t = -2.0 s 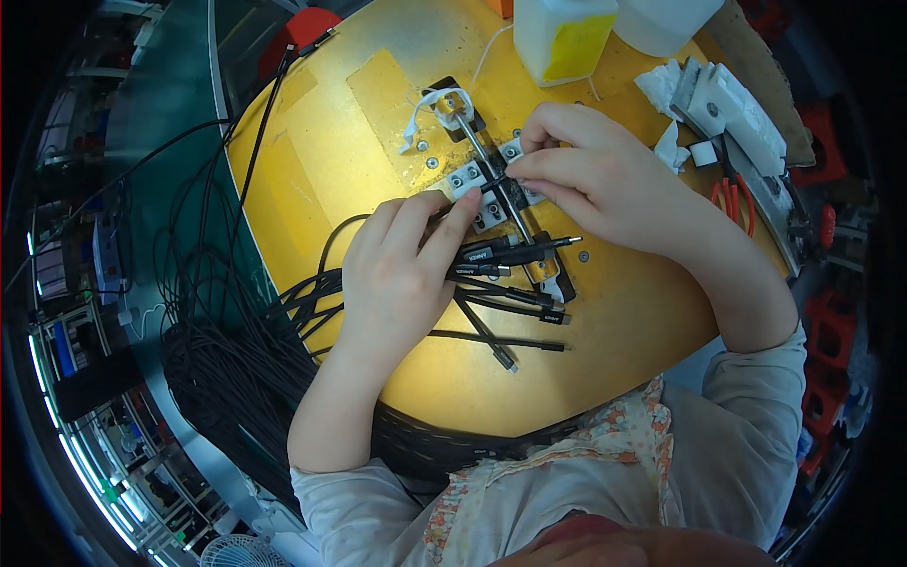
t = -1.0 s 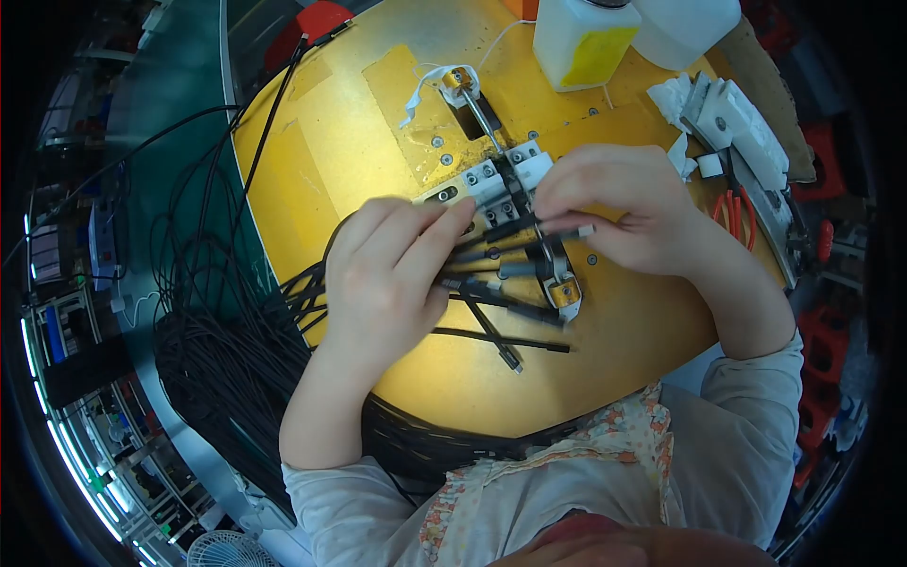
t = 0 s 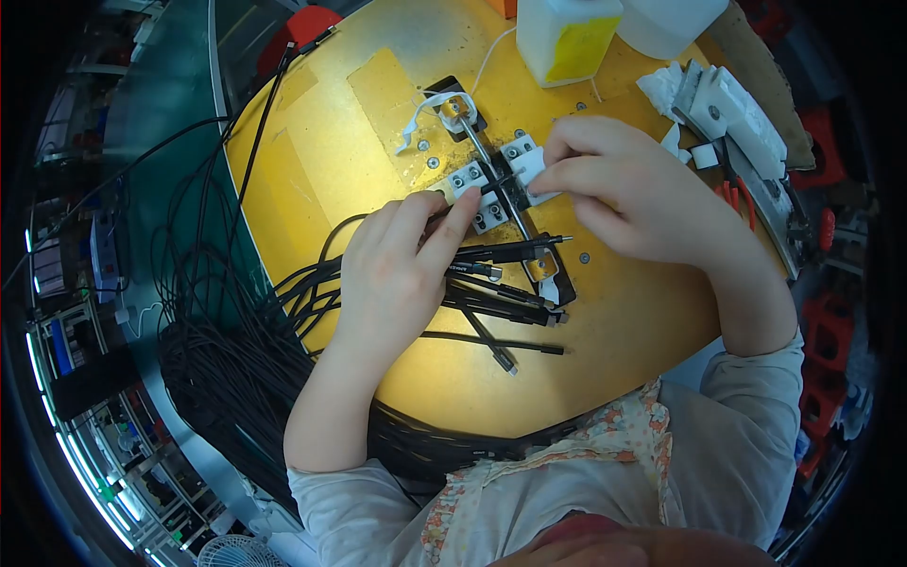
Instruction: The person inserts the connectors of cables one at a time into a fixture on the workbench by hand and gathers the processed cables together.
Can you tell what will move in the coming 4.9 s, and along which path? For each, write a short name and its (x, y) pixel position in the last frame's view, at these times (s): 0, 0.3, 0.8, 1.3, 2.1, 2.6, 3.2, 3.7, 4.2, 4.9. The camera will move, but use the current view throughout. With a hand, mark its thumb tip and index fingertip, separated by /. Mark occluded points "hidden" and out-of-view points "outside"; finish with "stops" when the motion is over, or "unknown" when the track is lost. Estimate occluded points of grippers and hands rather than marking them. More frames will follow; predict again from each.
bunch of black cables: (456, 283) (458, 282) (450, 278) (478, 312) (454, 294) (465, 296) (449, 297) (471, 308) (453, 295) (465, 298)
left hand: (435, 240)/(470, 196) (431, 246)/(470, 194) (419, 246)/(457, 192) (468, 304)/(490, 260) (424, 248)/(471, 194) (454, 254)/(471, 196) (428, 241)/(453, 193) (459, 281)/(477, 245) (431, 247)/(470, 192) (450, 251)/(475, 197)
right hand: (568, 202)/(552, 191) (568, 229)/(561, 217) (553, 220)/(554, 205) (550, 278)/(550, 274) (527, 184)/(527, 176) (506, 277)/(491, 260) (546, 221)/(538, 204) (532, 261)/(522, 243) (522, 181)/(521, 172) (547, 259)/(536, 242)

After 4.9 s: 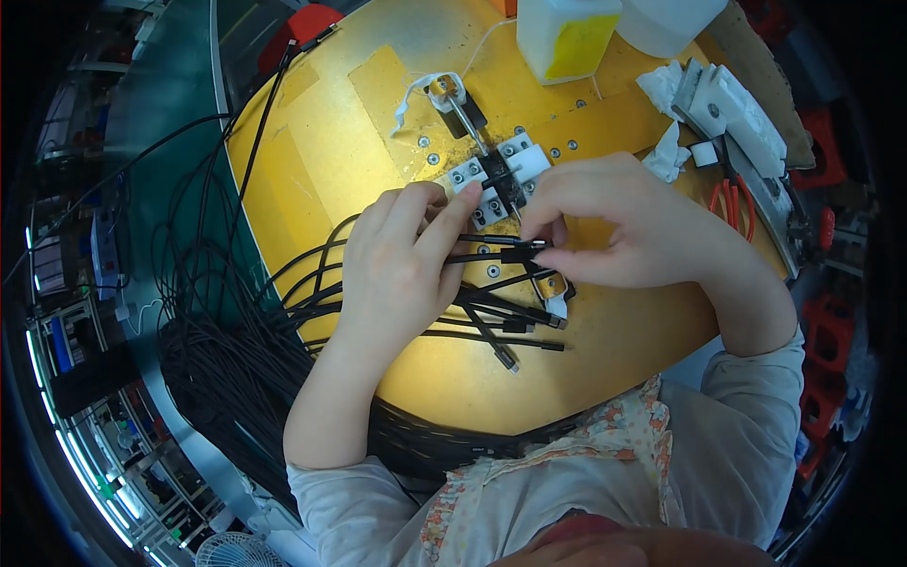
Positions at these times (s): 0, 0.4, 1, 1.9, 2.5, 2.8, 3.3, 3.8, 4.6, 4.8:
bunch of black cables: (465, 292) (459, 294) (450, 289) (460, 293) (456, 298) (456, 294) (450, 295) (477, 307) (459, 297) (459, 297)
left hand: (450, 246)/(475, 192) (445, 237)/(469, 191) (437, 231)/(471, 186) (450, 239)/(473, 187) (442, 248)/(471, 204) (439, 238)/(474, 190) (440, 233)/(465, 186) (473, 263)/(471, 238) (442, 241)/(473, 190) (445, 234)/(475, 188)
right hand: (547, 253)/(536, 236) (545, 209)/(534, 195) (525, 177)/(523, 166) (551, 233)/(546, 220) (529, 199)/(525, 186) (518, 176)/(518, 169) (522, 176)/(515, 165) (554, 256)/(542, 237) (524, 178)/(530, 170) (536, 185)/(539, 177)

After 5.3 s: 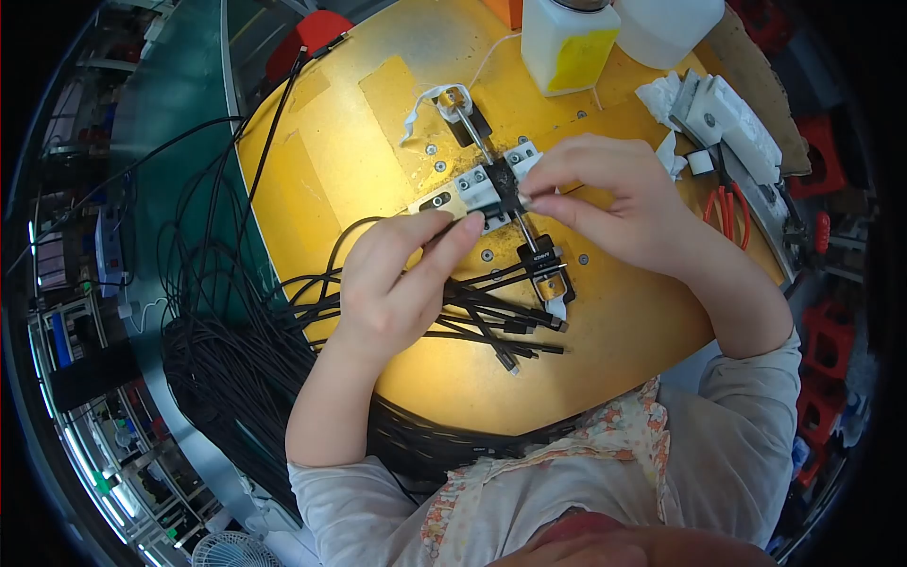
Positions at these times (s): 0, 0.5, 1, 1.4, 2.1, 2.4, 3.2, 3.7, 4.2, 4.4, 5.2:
bunch of black cables: (456, 301) (466, 311) (491, 319) (504, 329) (432, 438) (426, 396) stops
bunch of black cables: (248, 208) (248, 208) (248, 208) (248, 208) (248, 208) (241, 168) (177, 277) (384, 309) (441, 289) (445, 290) (455, 254)
left hand: (447, 252)/(472, 215) (455, 274)/(461, 250) (486, 295)/(486, 287) (496, 323)/(494, 291) (416, 382)/(418, 362) (262, 134)/(228, 126) (176, 253)/(183, 257) (407, 260)/(393, 240) (452, 261)/(458, 226) (435, 268)/(461, 227) (431, 241)/(480, 191)
right hand: (543, 211)/(530, 194) (566, 265)/(552, 242) (557, 289)/(545, 279) (566, 310)/(574, 307) (546, 362)/(581, 349) (536, 359)/(573, 344) (449, 356)/(399, 305) (575, 307)/(564, 262) (530, 252)/(533, 239) (526, 247)/(527, 239) (546, 187)/(552, 180)

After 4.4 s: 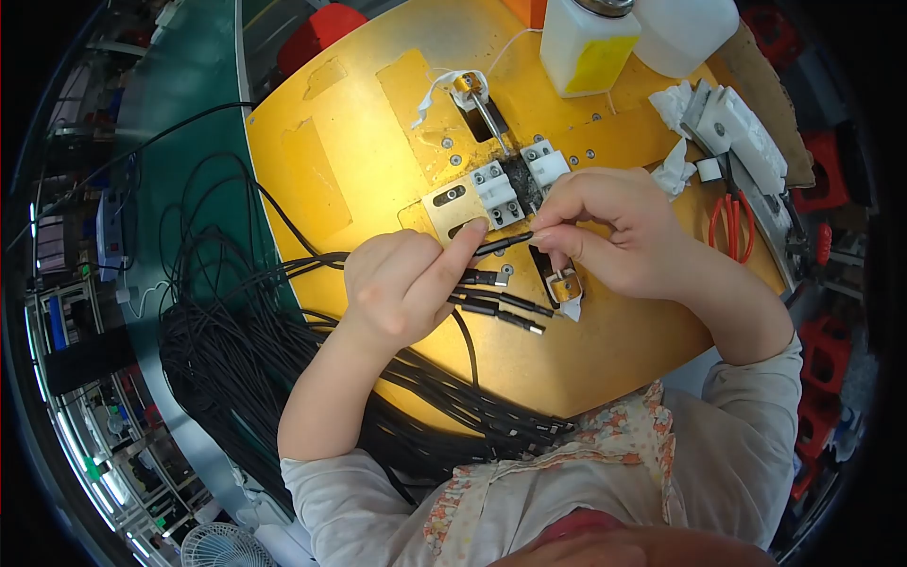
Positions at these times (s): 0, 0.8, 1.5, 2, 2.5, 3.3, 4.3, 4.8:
bunch of black cables: (461, 281) (475, 247) (473, 279) (476, 292) (466, 331) (476, 359) (488, 297) (478, 257)
left hand: (448, 260)/(478, 219) (444, 234)/(496, 186) (459, 247)/(487, 221) (475, 259)/(480, 235) (491, 303)/(502, 274) (500, 317)/(471, 309) (498, 266)/(504, 229) (458, 236)/(489, 186)
right hand: (543, 241)/(544, 234) (562, 185)/(568, 178) (565, 216)/(559, 203) (570, 257)/(561, 248) (554, 294)/(555, 282) (543, 325)/(546, 303) (554, 252)/(548, 240) (542, 178)/(542, 170)

